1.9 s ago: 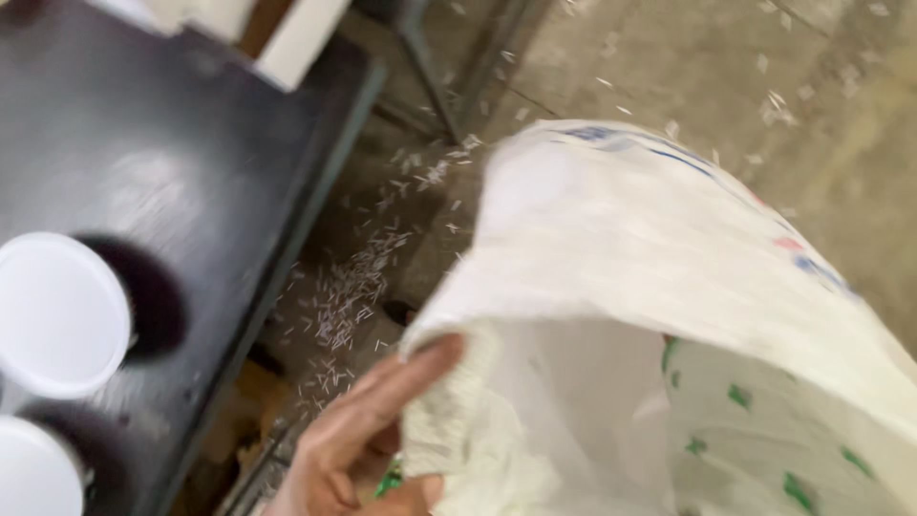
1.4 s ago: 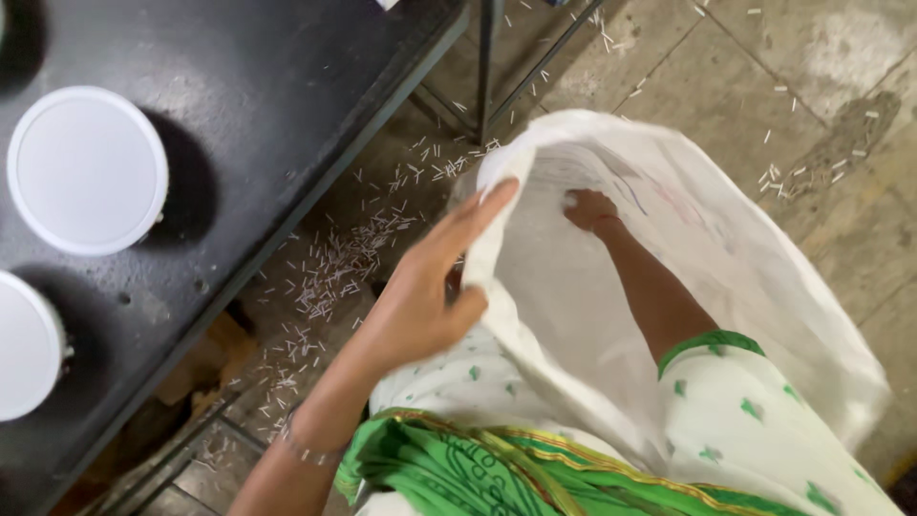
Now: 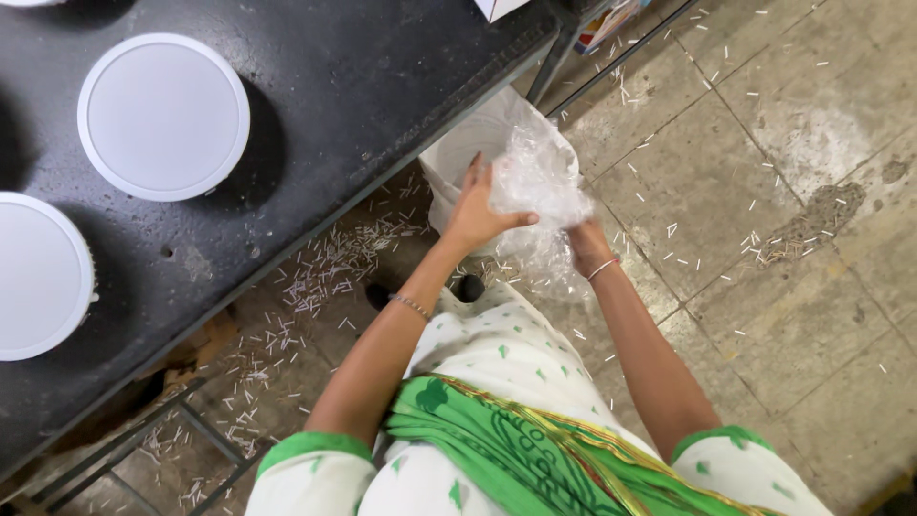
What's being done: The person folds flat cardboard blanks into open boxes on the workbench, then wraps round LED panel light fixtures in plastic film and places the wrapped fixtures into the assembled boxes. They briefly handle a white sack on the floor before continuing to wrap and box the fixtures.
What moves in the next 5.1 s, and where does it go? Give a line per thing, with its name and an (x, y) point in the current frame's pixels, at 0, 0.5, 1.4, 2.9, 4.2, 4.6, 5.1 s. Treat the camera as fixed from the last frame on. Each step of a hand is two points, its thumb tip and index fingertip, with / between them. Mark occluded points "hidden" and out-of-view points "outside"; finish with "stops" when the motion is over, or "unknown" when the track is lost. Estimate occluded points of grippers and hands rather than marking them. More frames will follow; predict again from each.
bunch of clear plastic bags: (542, 201) (574, 165) (653, 104) outside outside outside outside
clear plastic bag: hidden hidden hidden hidden outside outside (329, 134)
left hand: (536, 221)/(493, 152) (531, 188)/(528, 103) (389, 123)/(412, 93) outside outside outside (233, 137)/(232, 129)
right hand: (552, 201)/(544, 190) (583, 167)/(572, 150) (666, 142)/(670, 114) outside (577, 21)/(576, 18) (673, 51)/(662, 54) (434, 40)/(392, 100)

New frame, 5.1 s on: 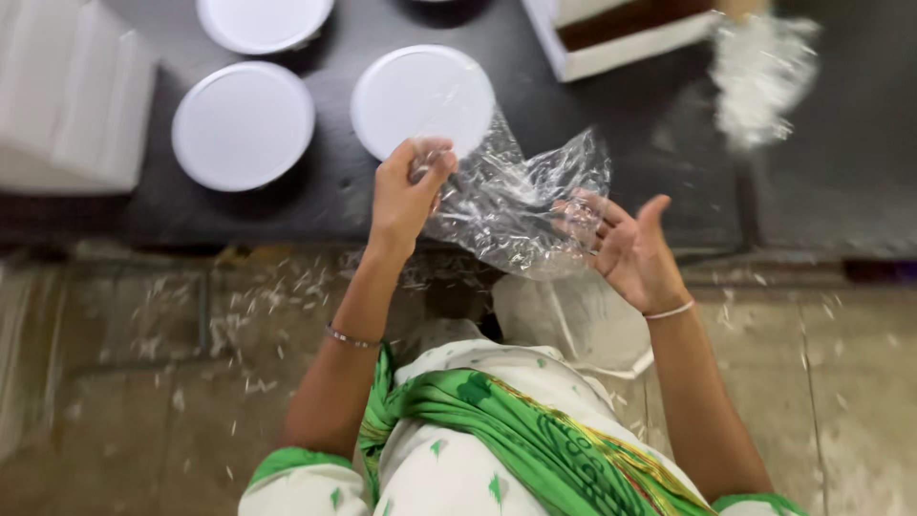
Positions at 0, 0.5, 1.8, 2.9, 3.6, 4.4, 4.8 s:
clear plastic bag: (516, 201) (324, 283) (327, 348) (321, 339) (382, 316) (415, 274) (502, 217)
round white LED panel light: (423, 103) (423, 103) (423, 103) (423, 103) (423, 96) (540, 248) (604, 242)
left hand: (457, 159)/(456, 150) (195, 323)/(158, 319) (283, 379)/(281, 341) (358, 404)/(351, 348) (310, 315)/(309, 260) (488, 238)/(488, 176) (632, 231)/(650, 177)
right hand: (642, 197)/(575, 209) (385, 257)/(400, 271) (373, 353)/(378, 334) (310, 352)/(289, 306) (416, 130)/(413, 94) (627, 218)/(605, 224) (704, 260)/(683, 239)

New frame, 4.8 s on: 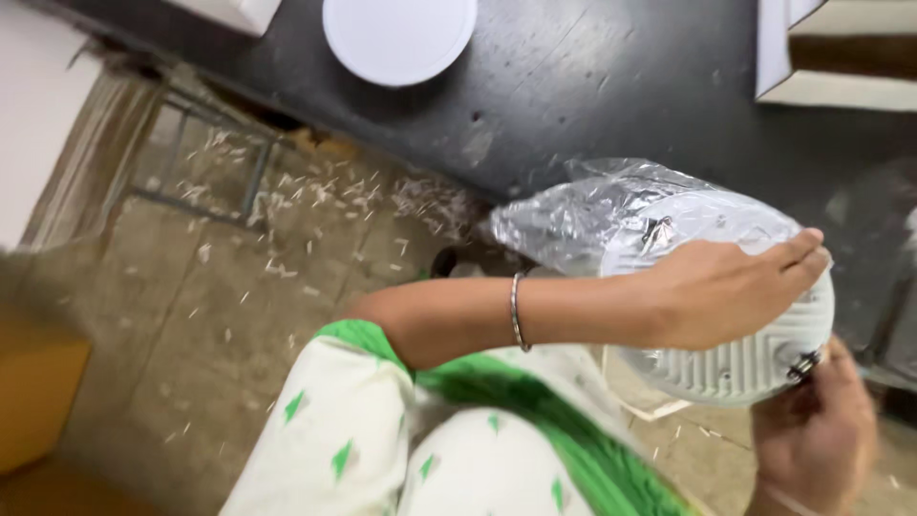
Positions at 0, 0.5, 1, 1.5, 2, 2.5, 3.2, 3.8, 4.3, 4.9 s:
clear plastic bag: (616, 222) (658, 135) (642, 133) (726, 104) (632, 108) (629, 122) (614, 129) (696, 9) outside outside
round white LED panel light: (716, 294) (667, 178) (636, 130) (737, 97) (622, 117) (615, 137) (609, 135) (701, 7) outside outside
left hand: (758, 298)/(809, 251) (708, 270)/(779, 245) (543, 206)/(636, 151) (623, 83)/(654, 81) (625, 35)/(635, 41) (652, 63)/(657, 27) (605, 86)/(629, 86) outside (540, 23)/outside (527, 62)/(538, 47)
right hand: (820, 360)/(805, 327) (736, 286)/(726, 256) (665, 211)/(672, 195) (840, 217)/(810, 205) (672, 102)/(661, 85) (633, 103)/(625, 123) (645, 98)/(623, 114) (730, 90)/(727, 26) outside outside

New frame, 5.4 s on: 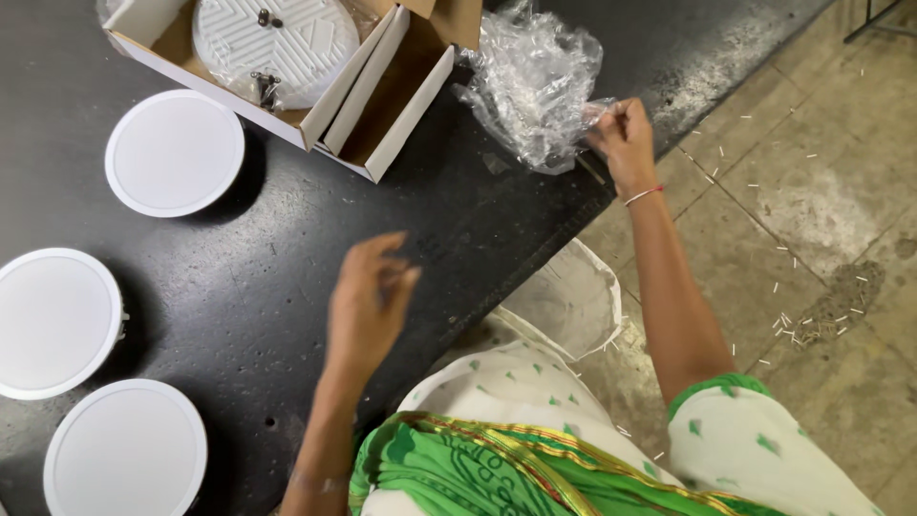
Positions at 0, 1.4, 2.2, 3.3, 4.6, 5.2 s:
bunch of clear plastic bags: (530, 79) (526, 61) (520, 69) stops
clear plastic bag: (552, 115) (337, 220) (276, 328) (238, 292) (343, 279) (306, 289)
left hand: (413, 272)/(401, 239) (335, 247)/(340, 232) (248, 348)/(259, 325) (126, 359)/(125, 359) (252, 279)/(241, 284) (300, 276)/(274, 242)
right hand: (605, 113)/(609, 115) (516, 115)/(532, 111) (336, 223)/(331, 219) (296, 218)/(301, 197) (308, 302)/(287, 249) (407, 323)/(379, 322)

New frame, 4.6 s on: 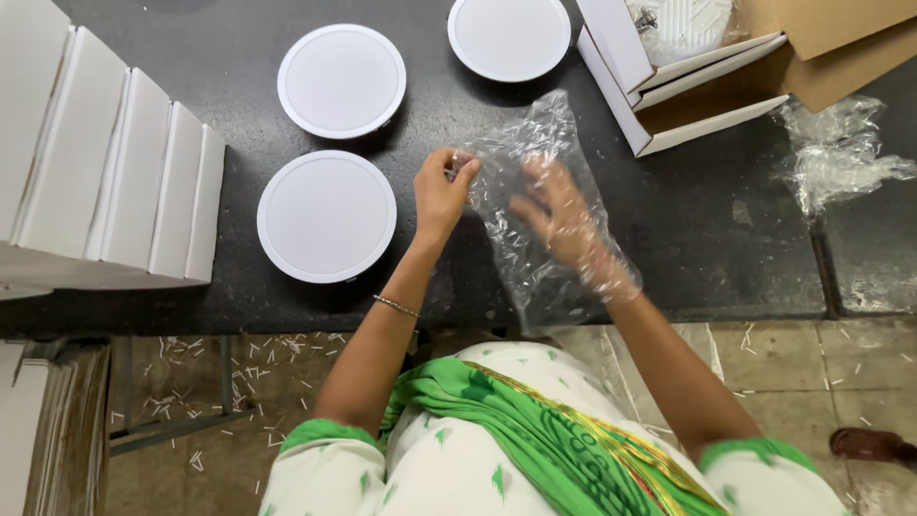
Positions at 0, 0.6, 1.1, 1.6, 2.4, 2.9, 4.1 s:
clear plastic bag: (542, 215) (506, 202) (500, 193) (508, 201) (489, 186) (504, 186) (497, 196)
round white LED panel light: (327, 216) (327, 216) (327, 216) (323, 211) (650, 296) (590, 277) (502, 200)
left hand: (477, 164)/(463, 161) (507, 189)/(504, 150) (564, 267)/(558, 211) (580, 283)/(567, 231) (549, 238)/(553, 215) (554, 269)/(577, 228) (539, 310)/(546, 242)
right hand: (511, 211)/(525, 161) (560, 285)/(543, 267) (519, 267)/(490, 251) (328, 266)/(306, 234) (745, 295)/(729, 284) (665, 295)/(651, 284) (560, 223)/(549, 211)

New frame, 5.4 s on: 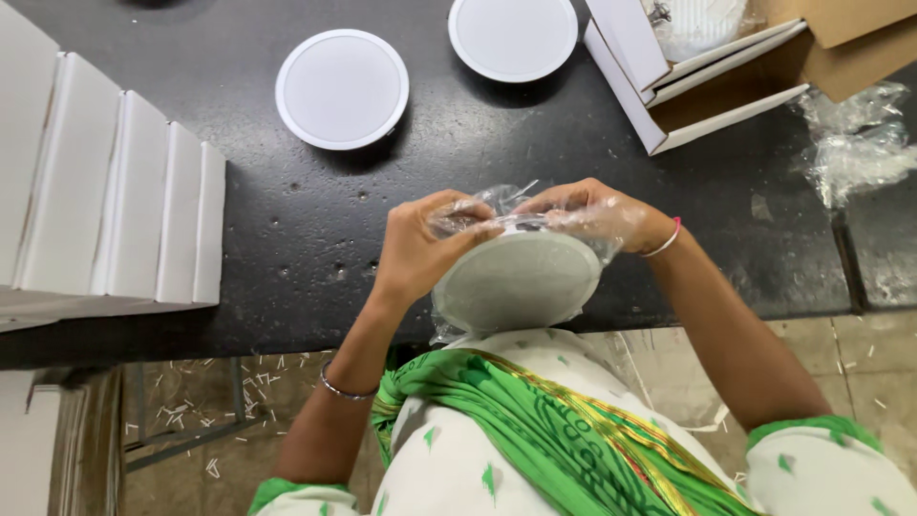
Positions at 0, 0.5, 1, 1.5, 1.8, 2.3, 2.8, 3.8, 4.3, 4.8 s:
stack of open cardboard boxes: (699, 57) (699, 57) (699, 57) (699, 57) (699, 57) (699, 57) (691, 10) (698, 3) (689, 6) (677, 24)
clear plastic bag: (519, 261) (528, 266) (528, 269) (523, 276) (515, 278) (631, 235) (643, 230) stops
round white LED panel light: (516, 281) (525, 285) (525, 288) (524, 285) (519, 286) (648, 226) (661, 222) stops
round white LED panel light: (341, 89) (341, 89) (341, 89) (341, 89) (341, 89) (341, 89) (341, 89) (341, 89) (328, 118) (305, 144)
left hand: (493, 228)/(483, 202) (522, 200)/(510, 176) (523, 224)/(506, 197) (485, 242)/(511, 228) (467, 224)/(479, 201) (536, 136)/(497, 99) outside (361, 210)/(351, 220) (300, 149)/(281, 149) (511, 77)/(465, 42)
right hand: (545, 223)/(518, 218) (518, 222)/(504, 208) (523, 215)/(509, 210) (522, 228)/(519, 223) (530, 249)/(532, 230) (727, 204)/(717, 202) (744, 202)/(729, 197) (617, 48)/outside (622, 36)/(649, 0) (841, 31)/(877, 29)

